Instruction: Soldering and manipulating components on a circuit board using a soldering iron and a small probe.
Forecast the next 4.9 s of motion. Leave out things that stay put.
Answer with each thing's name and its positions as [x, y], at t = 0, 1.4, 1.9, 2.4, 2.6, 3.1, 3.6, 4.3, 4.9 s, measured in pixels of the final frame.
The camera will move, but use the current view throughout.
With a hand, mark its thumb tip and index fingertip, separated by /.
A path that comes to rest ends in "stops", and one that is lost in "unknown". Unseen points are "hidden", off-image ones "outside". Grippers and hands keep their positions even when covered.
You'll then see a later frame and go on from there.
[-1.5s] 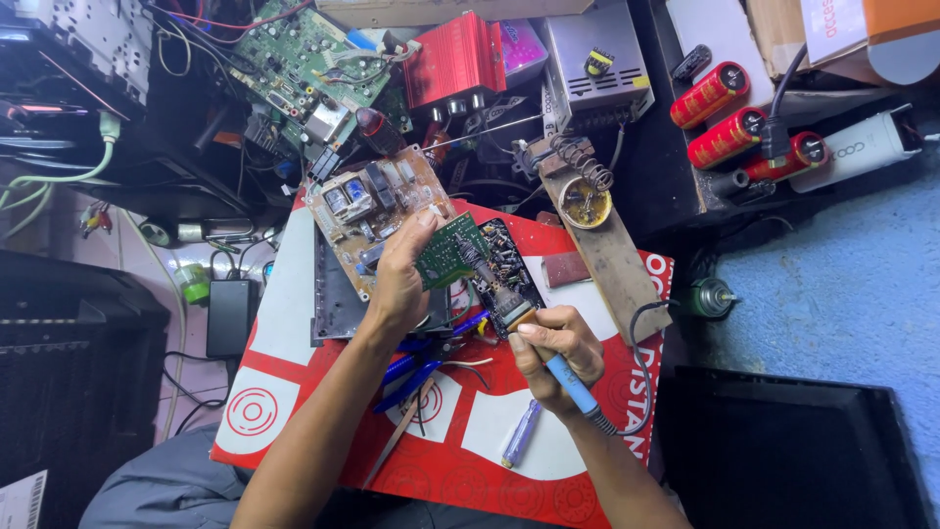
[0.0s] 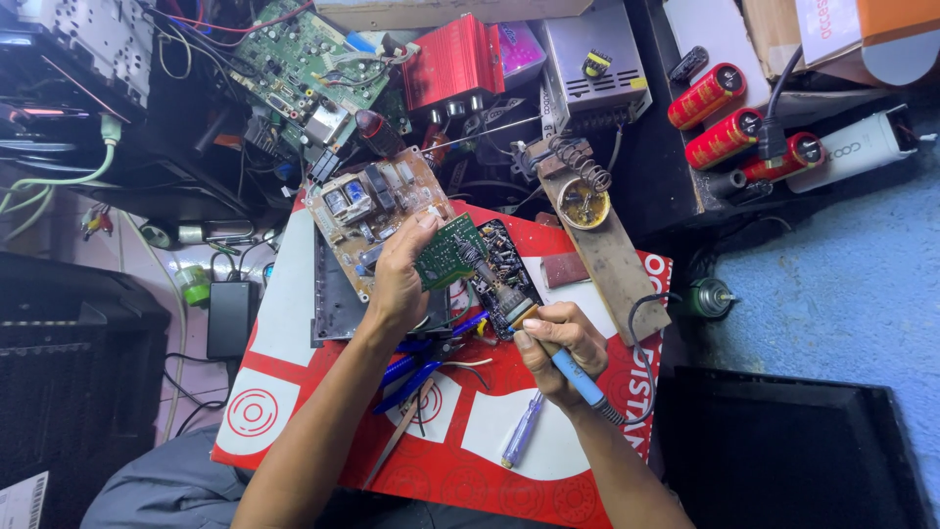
blue-handled soldering iron: [536, 331] [534, 332] [526, 337] [517, 335] [516, 336] [518, 335] [518, 336] [523, 335] [528, 329]
right hand: [522, 329]/[527, 327] [521, 333]/[524, 329] [512, 334]/[518, 328] [501, 334]/[512, 328] [498, 335]/[507, 329] [501, 336]/[510, 330] [504, 336]/[511, 330] [507, 333]/[514, 327] [514, 329]/[518, 323]

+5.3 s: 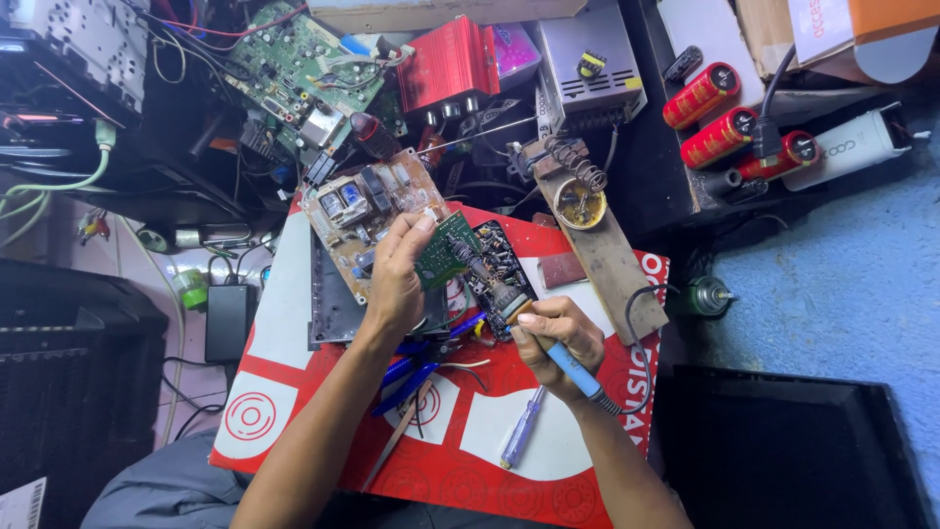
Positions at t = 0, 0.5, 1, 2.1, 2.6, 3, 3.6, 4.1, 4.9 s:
left hand: [434, 215]/[441, 229] [428, 218]/[429, 234] [423, 219]/[429, 233] [419, 218]/[431, 230] [417, 212]/[433, 227] [417, 216]/[433, 228] [423, 222]/[430, 233] [420, 219]/[432, 231] [415, 209]/[431, 238]

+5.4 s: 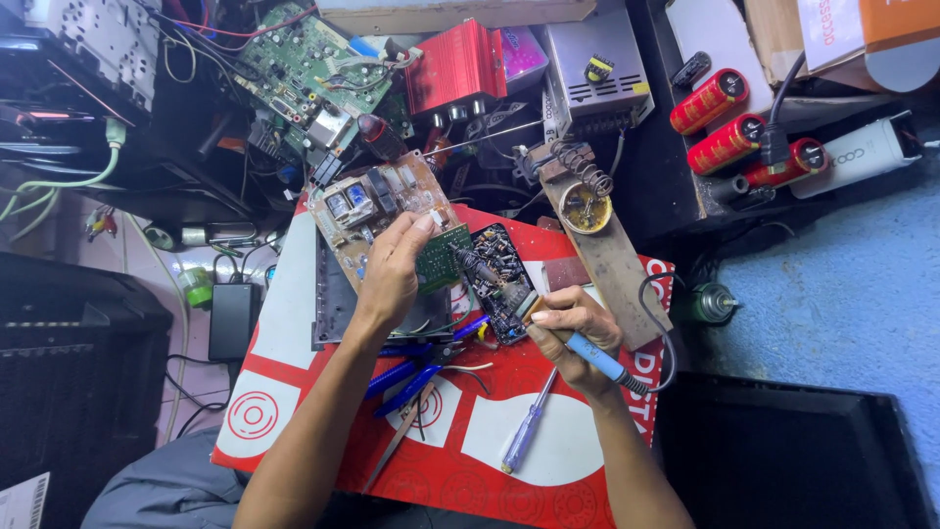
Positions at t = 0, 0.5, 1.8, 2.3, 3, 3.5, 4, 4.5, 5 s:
blue-handled soldering iron: [549, 322] [543, 325] [535, 325] [533, 328] [521, 333] stops
right hand: [529, 326]/[534, 318] [521, 329]/[527, 323] [518, 329]/[520, 321] [517, 332]/[517, 322] [508, 340]/[501, 331] stops

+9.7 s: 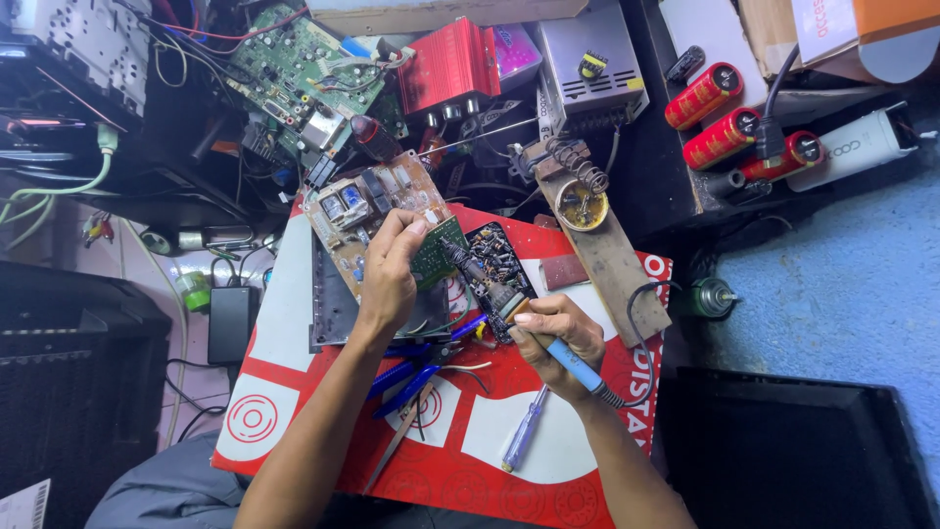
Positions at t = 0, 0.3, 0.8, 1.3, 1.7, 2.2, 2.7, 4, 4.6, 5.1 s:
small green and tan circuit board: [435, 253] [435, 253] [437, 253] [443, 248] [442, 247] [443, 246] [444, 248] [448, 243] [448, 240] [456, 224]
left hand: [419, 224]/[428, 234] [418, 225]/[425, 235] [416, 220]/[427, 231] [425, 217]/[430, 240] [431, 211]/[442, 230] [429, 215]/[436, 239] [433, 216]/[440, 230] [441, 223]/[442, 224] [444, 224]/[446, 219] [457, 234]/[453, 220]

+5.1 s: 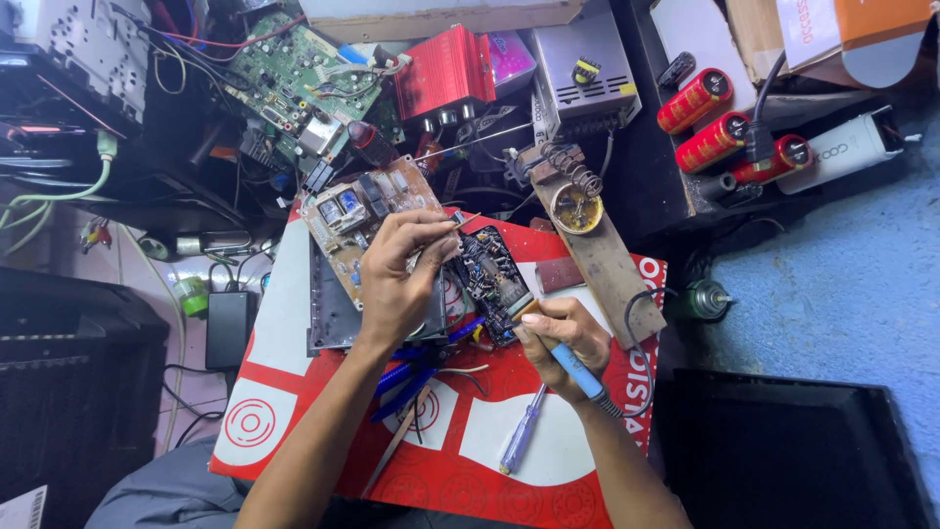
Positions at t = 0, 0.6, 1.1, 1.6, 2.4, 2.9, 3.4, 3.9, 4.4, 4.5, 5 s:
small green and tan circuit board: [452, 228] [456, 226] [458, 230] [482, 250] [531, 289] [546, 305] [543, 309] [543, 308] [537, 310] stops
blue-handled soldering iron: [538, 325] [540, 333] [569, 307] [563, 294] [579, 294] [579, 300] [580, 304] [581, 304] [574, 300] stops
left hand: [453, 238]/[449, 224] [448, 246]/[449, 240] [446, 246]/[445, 244] [467, 257]/[462, 255] [514, 308]/[524, 307] [529, 327]/[535, 325] [531, 331]/[528, 317] [531, 329]/[527, 315] [531, 333]/[519, 315] [530, 335]/[521, 316] [516, 309]/[516, 307]
right hand: [520, 327]/[521, 319] [526, 334]/[531, 328] [554, 312]/[560, 305] [543, 308]/[552, 293] [556, 316]/[579, 286] [558, 323]/[566, 307] [555, 323]/[563, 309] [552, 322]/[561, 310] stops

